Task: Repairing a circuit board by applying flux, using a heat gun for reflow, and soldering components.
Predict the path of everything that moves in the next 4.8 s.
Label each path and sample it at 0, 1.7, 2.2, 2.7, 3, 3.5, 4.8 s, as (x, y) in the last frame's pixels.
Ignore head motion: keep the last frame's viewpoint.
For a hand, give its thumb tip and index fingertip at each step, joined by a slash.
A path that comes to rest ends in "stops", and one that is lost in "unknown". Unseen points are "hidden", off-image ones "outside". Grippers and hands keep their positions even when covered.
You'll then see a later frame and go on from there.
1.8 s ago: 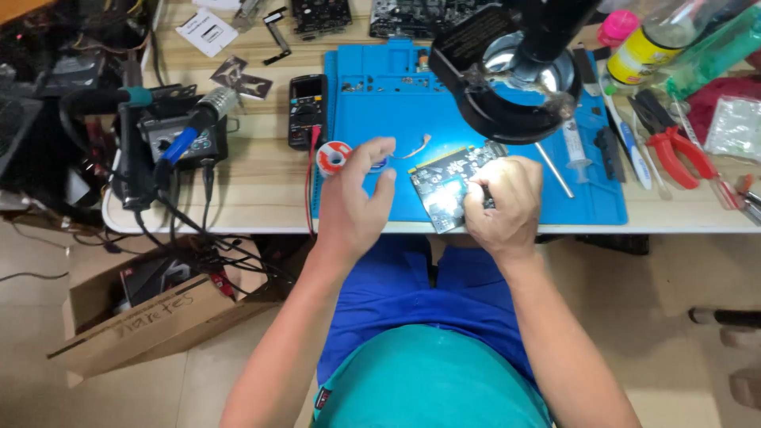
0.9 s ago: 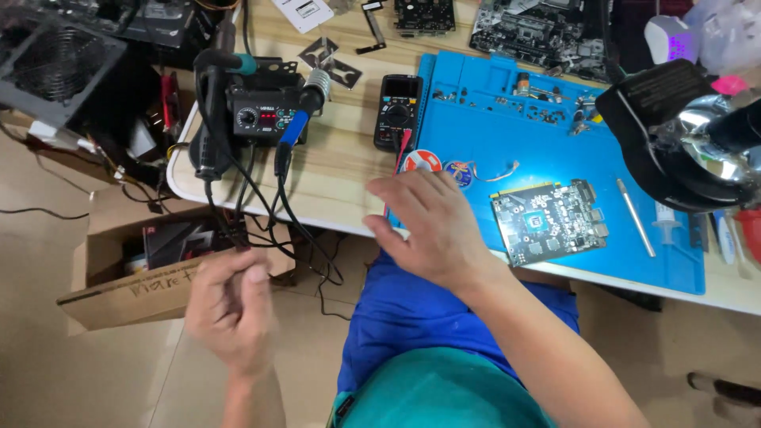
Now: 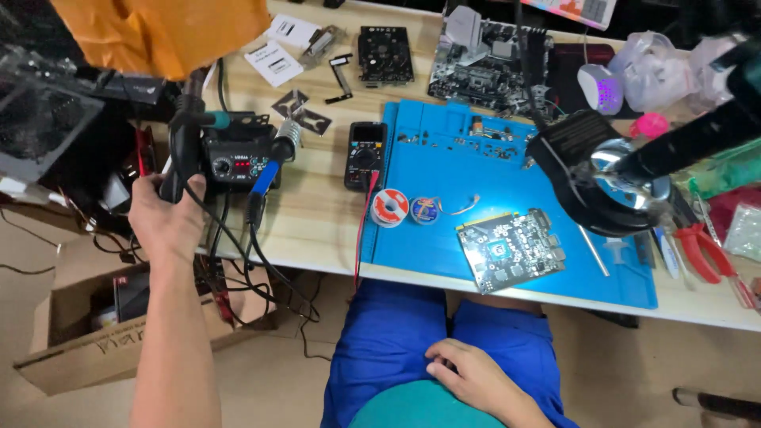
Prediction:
translucent flux syringe: (615, 247) (615, 247) (615, 247) (624, 223) (558, 272) (525, 326) (526, 278)
black hot air gun: (183, 143) (184, 157) (193, 169) stops
left hand: (194, 178)/(174, 183) (190, 180)/(169, 168) (178, 186)/(182, 188) unknown
right hand: (429, 365)/(425, 360) (451, 345)/(446, 337) (624, 246)/(623, 227) (625, 240)/(619, 233) (570, 315)/(576, 305) (540, 378)/(523, 335) (533, 301)/(527, 272)

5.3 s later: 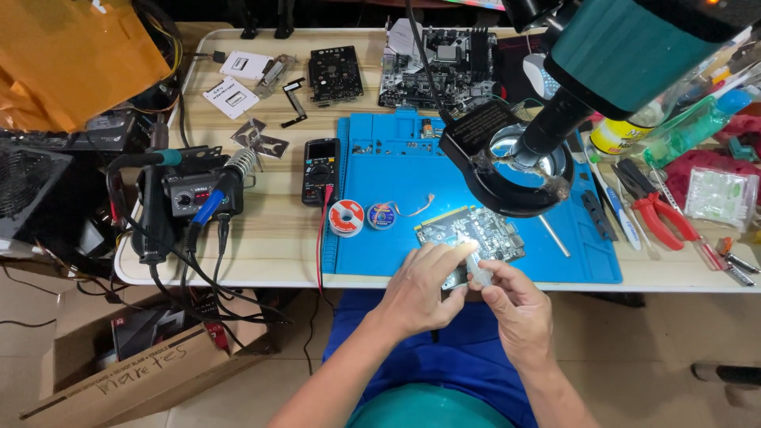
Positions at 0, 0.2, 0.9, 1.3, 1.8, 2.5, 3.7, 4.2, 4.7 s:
translucent flux syringe: (478, 270) (477, 269) (477, 268) (478, 268) (478, 269) (517, 258) (615, 209) stops
black hot air gun: (153, 212) (153, 212) (153, 212) (153, 212) (153, 212) (153, 212) (150, 201) (48, 260) (223, 267)
left hand: (460, 290)/(473, 246) (461, 291)/(472, 246) (461, 289)/(473, 245) (461, 289)/(473, 245) (460, 289)/(472, 245) (442, 304)/(450, 261) (168, 218)/(138, 221) (83, 305)/(69, 303) unknown
right hand: (487, 289)/(482, 263) (487, 289)/(482, 263) (489, 287)/(484, 261) (487, 286)/(484, 262) (487, 286)/(484, 261) (523, 303)/(527, 276) (652, 284)/(656, 321) (534, 334)/(529, 318) outside

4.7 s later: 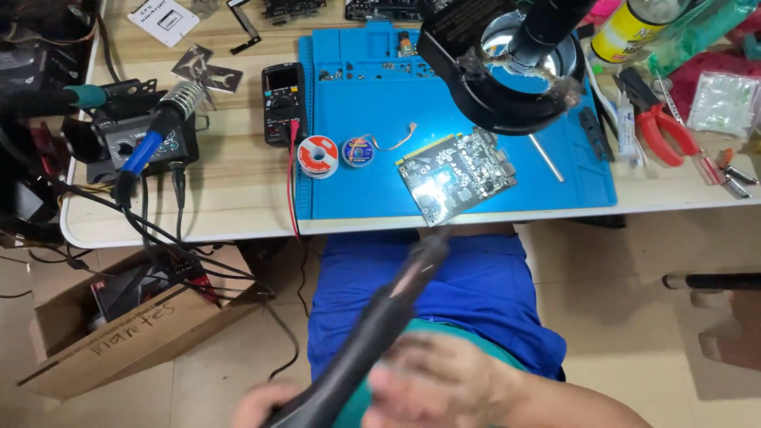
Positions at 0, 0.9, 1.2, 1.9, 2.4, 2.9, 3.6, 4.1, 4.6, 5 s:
black hot air gun: (178, 232) (589, 220) (572, 198) (561, 195) (566, 181) (566, 172) (571, 158) (563, 161) stops
right hand: (398, 401)/(378, 396) (533, 220)/(554, 180) (517, 201)/(530, 165) (506, 199)/(520, 167) (501, 186)/(520, 157) (506, 178)/(516, 155) (513, 173)/(519, 153) (508, 176)/(516, 149) (504, 176)/(522, 155) (506, 175)/(521, 161)

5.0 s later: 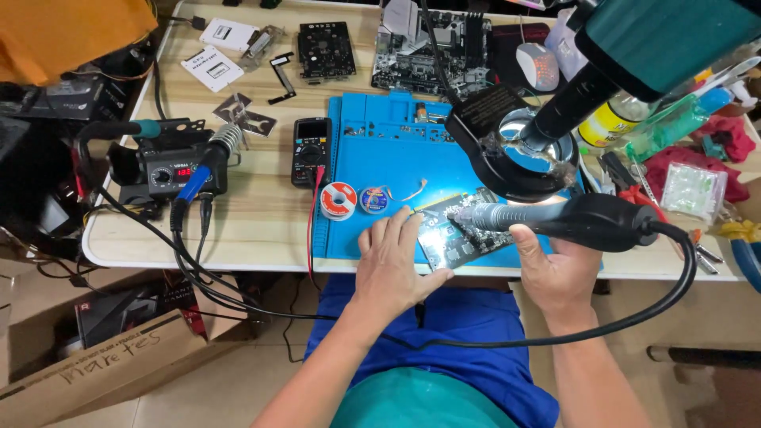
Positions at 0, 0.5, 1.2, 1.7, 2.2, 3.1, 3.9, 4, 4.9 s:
black hot air gun: (559, 219) (557, 218) (559, 217) (562, 219) (561, 219) (562, 217) (570, 211) stops
left hand: (446, 275)/(418, 218) (446, 276)/(418, 219) (446, 276)/(418, 219) (446, 276)/(418, 220) (446, 275)/(418, 220) (445, 275)/(418, 230) (448, 273)/(420, 236) stops
right hand: (511, 224)/(523, 214) (512, 223)/(524, 216) (513, 223)/(530, 212) (514, 221)/(528, 213) (517, 220)/(530, 219) (516, 222)/(530, 219) (522, 219)/(531, 212) (522, 219)/(531, 212) (521, 220)/(528, 199)

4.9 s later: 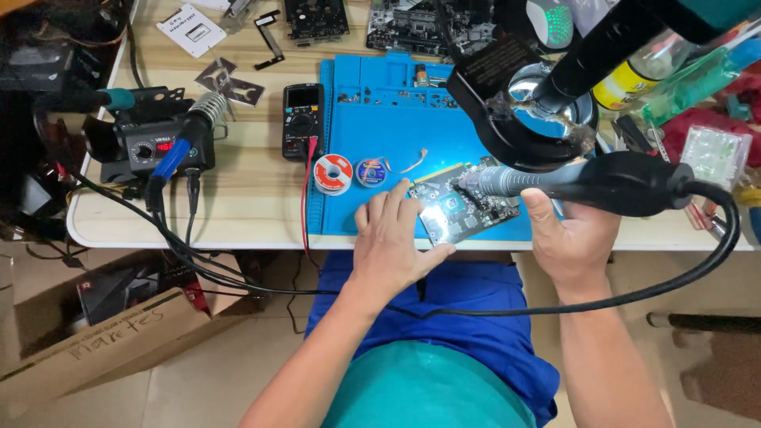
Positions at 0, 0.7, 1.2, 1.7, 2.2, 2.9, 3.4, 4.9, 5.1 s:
right hand: (528, 195)/(536, 171) (529, 192)/(541, 188) (530, 191)/(543, 190) (530, 191)/(545, 193) (535, 196)/(545, 190) (534, 191)/(551, 192) (534, 190)/(552, 193) (533, 183)/(546, 194) (531, 184)/(549, 183)

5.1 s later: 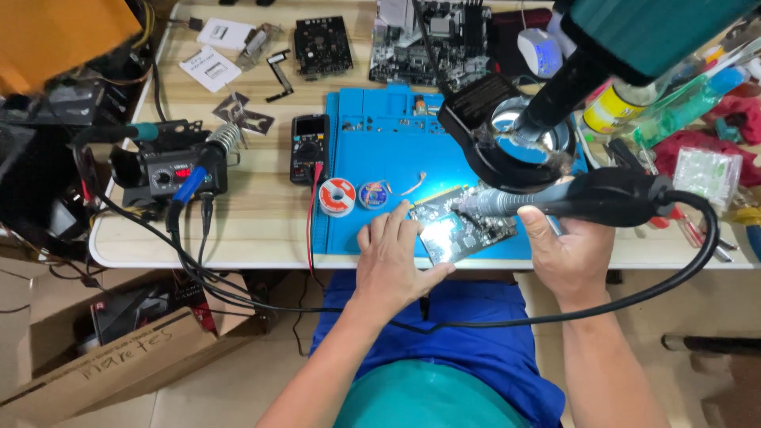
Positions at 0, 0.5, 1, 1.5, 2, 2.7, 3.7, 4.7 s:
black hot air gun: (568, 199) (575, 194) (569, 195) (568, 196) (567, 201) (572, 208) (102, 376) (131, 175)
blue-handled soldering iron: (190, 184) (190, 184) (190, 184) (190, 184) (190, 184) (190, 184) (190, 184) (468, 290)
left hand: (450, 269)/(417, 233) (455, 269)/(420, 231) (454, 269)/(421, 230) (457, 271)/(419, 230) (456, 275)/(418, 233) (450, 273)/(418, 234) outside (136, 206)/(116, 174)
right hand: (522, 201)/(539, 200) (524, 206)/(532, 194) (520, 208)/(527, 190) (520, 205)/(533, 192) (523, 209)/(533, 202) (527, 213)/(536, 208) outside/(181, 418) (425, 271)/(432, 252)

